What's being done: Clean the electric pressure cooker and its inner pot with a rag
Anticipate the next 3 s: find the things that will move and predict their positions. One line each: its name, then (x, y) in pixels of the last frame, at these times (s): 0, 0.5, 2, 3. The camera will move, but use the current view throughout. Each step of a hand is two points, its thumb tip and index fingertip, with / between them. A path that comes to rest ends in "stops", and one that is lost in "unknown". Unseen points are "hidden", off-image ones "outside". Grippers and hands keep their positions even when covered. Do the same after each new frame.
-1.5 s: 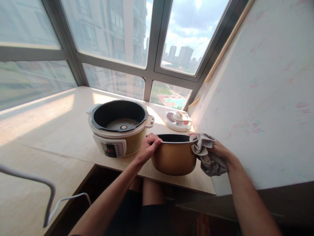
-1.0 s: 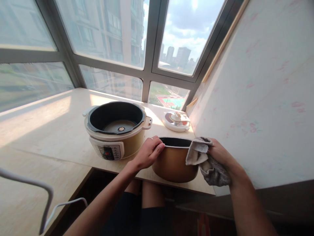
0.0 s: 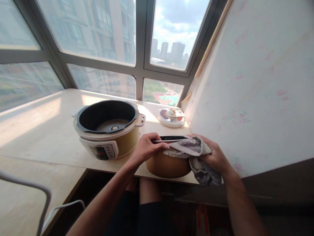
gray patterned rag: (197, 157) (199, 151) (195, 154) (204, 152)
left hand: (170, 145)/(160, 147) (161, 136)/(154, 142) (157, 137)/(155, 147) (146, 136)/(151, 143)
right hand: (194, 150)/(189, 137) (194, 136)/(188, 139) (191, 143)/(186, 131) (196, 135)/(192, 137)

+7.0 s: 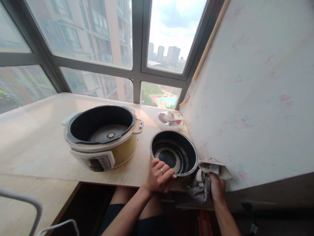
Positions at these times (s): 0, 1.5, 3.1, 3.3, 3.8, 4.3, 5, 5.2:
gold and black inner pot: (174, 155) (177, 159) (175, 158) (173, 156) (180, 153) (187, 150) (191, 152) (191, 152)
gray patterned rag: hidden (195, 144) hidden (200, 151) (217, 174) (252, 180) (174, 154) (141, 149)
left hand: (172, 175)/(173, 174) (159, 162)/(150, 146) (157, 161)/(153, 148) (158, 160)/(153, 148) (166, 158)/(159, 146) (176, 154)/(168, 144) (164, 170)/(155, 144) (146, 166)/(138, 143)

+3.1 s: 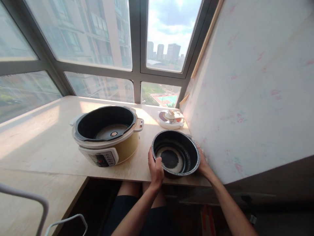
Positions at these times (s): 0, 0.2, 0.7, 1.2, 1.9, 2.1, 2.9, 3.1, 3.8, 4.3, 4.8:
gold and black inner pot: (176, 154) (174, 152) (180, 149) (187, 146) (191, 148) stops
gray patterned rag: hidden (199, 147) (215, 167) (245, 169) (172, 148) (141, 144) (72, 105) (93, 114) (123, 127) (114, 133) (103, 137)
left hand: (158, 157)/(154, 145) (159, 156)/(154, 145) (166, 153)/(160, 142) (176, 150)/(168, 140) (162, 161)/(154, 140) (145, 157)/(139, 139) (74, 102)/(62, 95) unknown
right hand: (190, 156)/(191, 145) (193, 158)/(190, 151) (214, 171)/(220, 166) (241, 175)/(260, 165) (171, 156)/(177, 148) (138, 171)/(144, 155) (114, 148)/(122, 120) (130, 120)/(138, 111) (133, 118)/(133, 116) stops

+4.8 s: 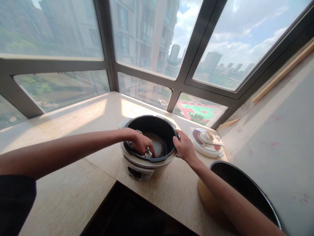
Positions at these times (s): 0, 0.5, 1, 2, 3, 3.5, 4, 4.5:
gray patterned rag: (143, 148) (141, 131) (160, 124) (175, 143) (144, 132) (152, 142) (144, 149) (137, 143)
left hand: (139, 151)/(155, 159) (149, 138)/(153, 143) (158, 121)/(167, 114) (170, 148)/(179, 136) (142, 131)/(155, 131) (153, 138)/(161, 133) (149, 155)/(160, 160) (138, 142)/(144, 149)
right hand: (175, 137)/(174, 130) (175, 137)/(173, 133) (174, 137)/(173, 131) (185, 135)/(178, 132) (176, 135)/(176, 134) stops

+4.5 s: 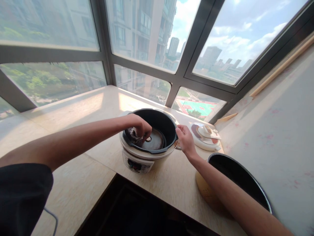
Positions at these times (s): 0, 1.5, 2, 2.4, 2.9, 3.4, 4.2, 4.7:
gray patterned rag: (136, 136) (124, 116) (114, 128) (112, 133) (112, 146) (153, 190) (171, 178) (149, 186)
left hand: (137, 135)/(143, 142) (116, 111)/(121, 101) (109, 131)/(119, 119) (106, 138)/(121, 131) (107, 152)/(117, 148) (158, 192)/(159, 186) (175, 180)/(179, 174) (140, 190)/(155, 178)

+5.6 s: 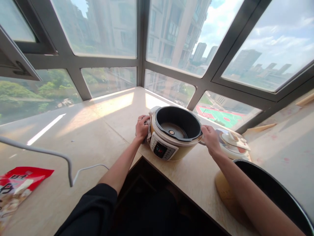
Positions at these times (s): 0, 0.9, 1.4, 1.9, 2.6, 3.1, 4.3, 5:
gray patterned rag: (148, 130) (149, 129) (147, 136) (162, 146) (188, 165) (184, 170) (192, 177) (199, 184)
left hand: (145, 124)/(149, 118) (152, 122)/(154, 121) (145, 135)/(146, 129) unknown
right hand: (202, 125)/(200, 127) (201, 125)/(201, 126) (202, 125)/(200, 127) (203, 125)/(200, 127) (201, 124)/(198, 125) (203, 128)/(199, 127) (193, 148)/(200, 138) (200, 186)/(197, 170)

